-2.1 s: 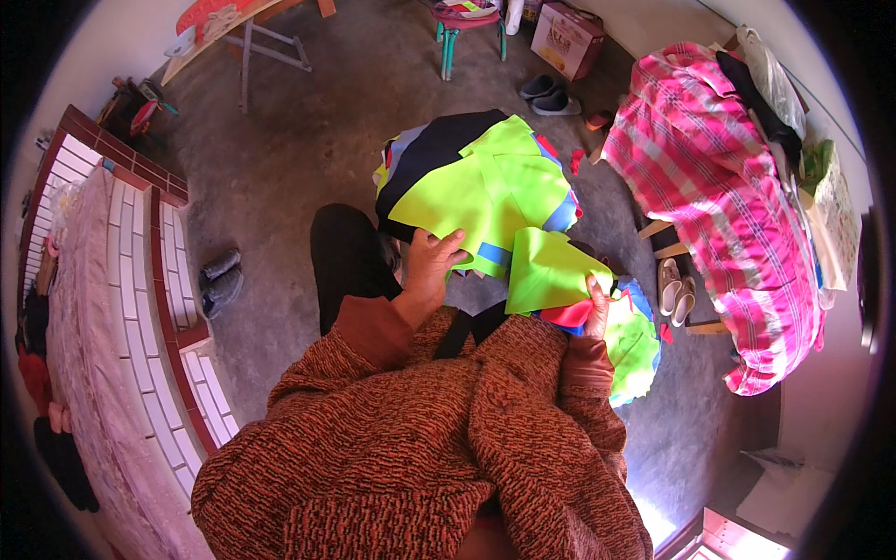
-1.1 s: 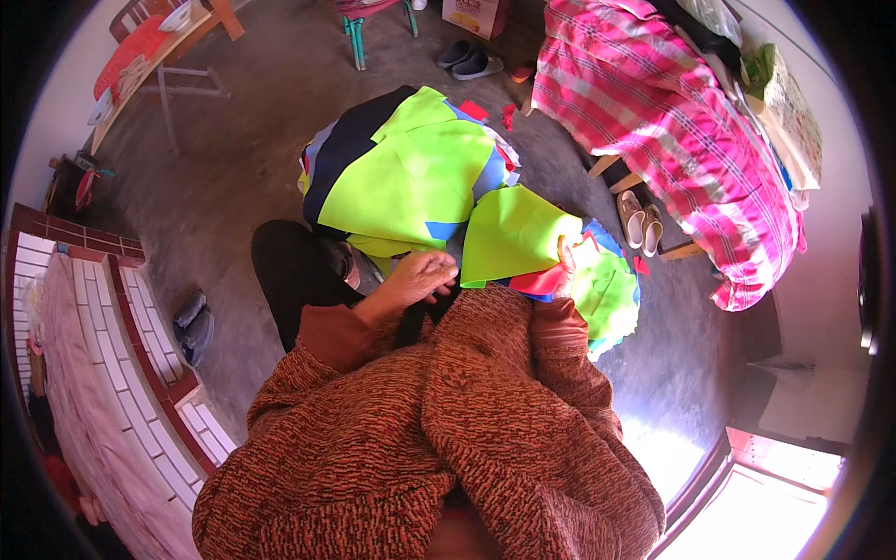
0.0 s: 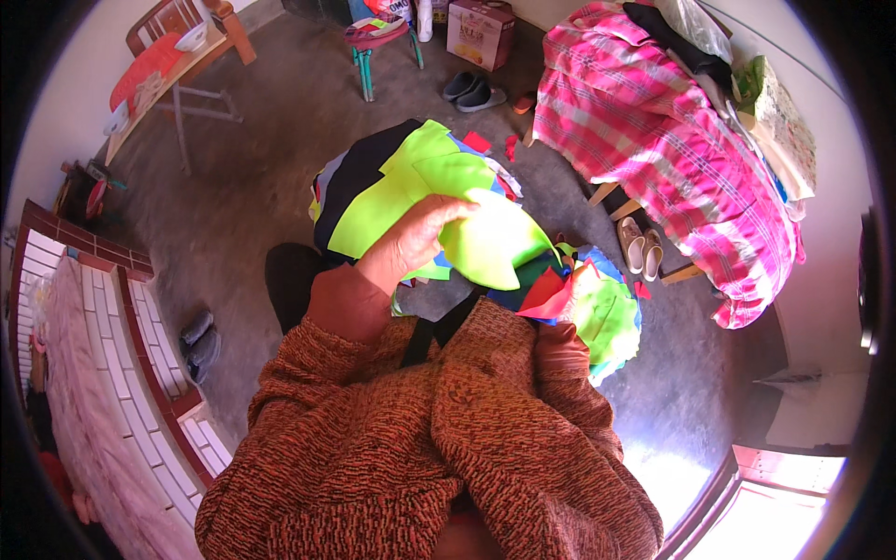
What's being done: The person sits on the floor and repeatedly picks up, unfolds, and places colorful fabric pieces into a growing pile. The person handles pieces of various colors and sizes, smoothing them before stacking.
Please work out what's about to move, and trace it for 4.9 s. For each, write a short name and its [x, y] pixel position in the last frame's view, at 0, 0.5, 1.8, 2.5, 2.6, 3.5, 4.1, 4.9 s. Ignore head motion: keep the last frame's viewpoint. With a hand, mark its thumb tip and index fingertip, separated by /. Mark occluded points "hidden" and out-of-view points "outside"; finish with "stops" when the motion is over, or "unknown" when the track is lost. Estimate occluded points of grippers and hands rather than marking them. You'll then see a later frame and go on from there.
large neon green fabric piece: [493, 238] [473, 151] [444, 226] stops
red fabric piece: [547, 295] [544, 296] [531, 290] [521, 292] [524, 291] [483, 276] [419, 128] [452, 154]
blue fabric piece: [510, 298] [517, 278] [506, 278] [518, 259] [520, 258] [507, 317] [494, 289] [506, 287]
left hand: [470, 206]/[483, 209] [432, 127]/[448, 125] [401, 264]/[380, 242] [522, 311]/[514, 287] [515, 301]/[505, 288] [474, 261]/[479, 257] [408, 120]/[400, 104] [425, 176]/[446, 169]
right hand: [575, 263]/[554, 246] [570, 266]/[565, 273] [558, 264]/[550, 250] [543, 258]/[536, 252] [543, 259]/[534, 251] [491, 301]/[506, 255] [506, 292]/[503, 265] [513, 286]/[518, 266]

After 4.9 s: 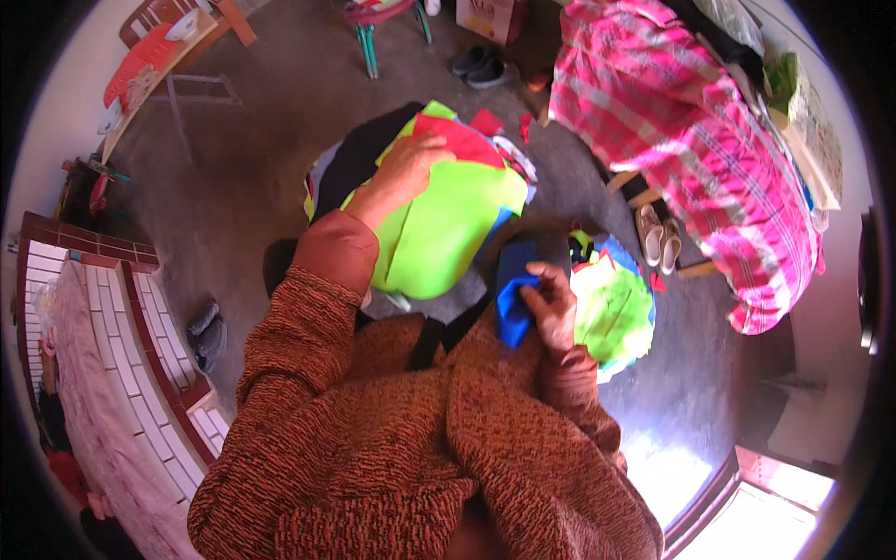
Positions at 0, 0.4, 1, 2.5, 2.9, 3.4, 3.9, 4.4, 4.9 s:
blue fabric piece: [515, 291] [528, 299] [508, 286] [341, 169] [359, 160] [346, 160] stops
small white fabric scrap: hidden hidden hidden [584, 285] [584, 285] [584, 285] [572, 270] [600, 282] [626, 316]
left hand: [429, 166]/[452, 158] [498, 280]/[508, 273] [496, 279]/[502, 239] [330, 193]/[306, 184] [371, 179]/[344, 149] [388, 193]/[368, 162] [383, 194]/[370, 163] [385, 193]/[365, 166] [377, 189]/[353, 167]
right hand: [522, 290]/[530, 269] [556, 287]/[569, 258] [544, 278]/[558, 252] [531, 275]/[531, 266] [543, 276]/[542, 269] [583, 318]/[584, 315] [556, 297]/[568, 291] [591, 311]/[593, 309] [617, 340]/[627, 354]

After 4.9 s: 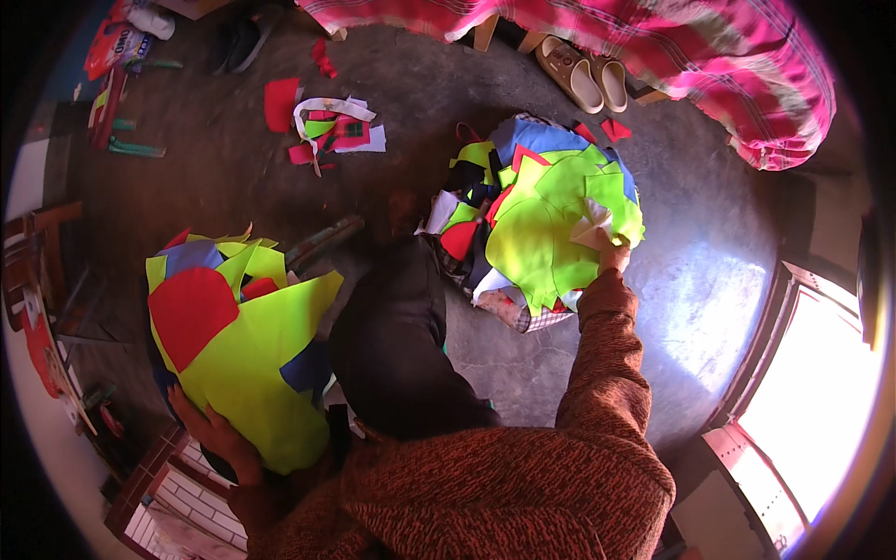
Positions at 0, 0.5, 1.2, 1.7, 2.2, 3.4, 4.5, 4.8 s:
small white fabric scrap: [592, 225] [525, 243] [564, 245] [573, 286] [620, 380] outside outside outside
bunch of neon green fabric pieces: [563, 210] [563, 210] [568, 201] [575, 229] [604, 250] [401, 432] [416, 410] [412, 407]
rounded neon green fabric piece: hidden hidden hidden hidden hidden [309, 500] [130, 440] [170, 326]
narrow neon green fabric piece: hidden hidden hidden hidden hidden [384, 441] [402, 423] [399, 419]
right hand: [598, 230]/[619, 235] [524, 236]/[537, 233] [571, 228]/[573, 208] [568, 270]/[576, 258] [635, 275]/[628, 261] [387, 421]/[389, 399] [438, 414]/[400, 371] [434, 414]/[395, 367]

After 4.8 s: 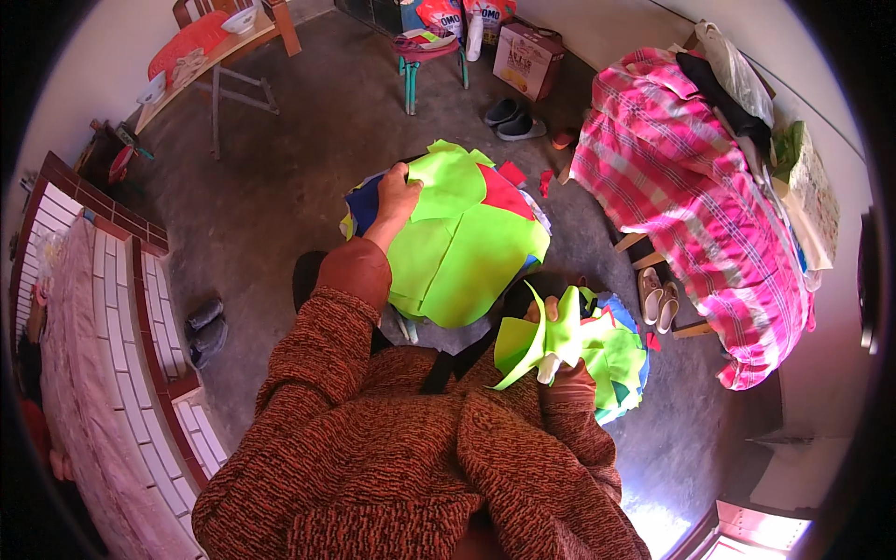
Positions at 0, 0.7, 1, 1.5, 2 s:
small white fabric scrap: [549, 368] [540, 359] [537, 358] [528, 350] [528, 351]
narrow neon green fabric piece: [521, 347] [512, 339] [510, 335] [496, 334] [499, 309]
left hand: [421, 182]/[413, 169] [413, 189]/[404, 163] [496, 269]/[491, 265] [511, 308]/[507, 312] [486, 273]/[506, 254]
right hand: [567, 339]/[555, 311] [559, 313]/[552, 307] [556, 325]/[544, 305] [556, 313]/[544, 305] [552, 307]/[524, 284]

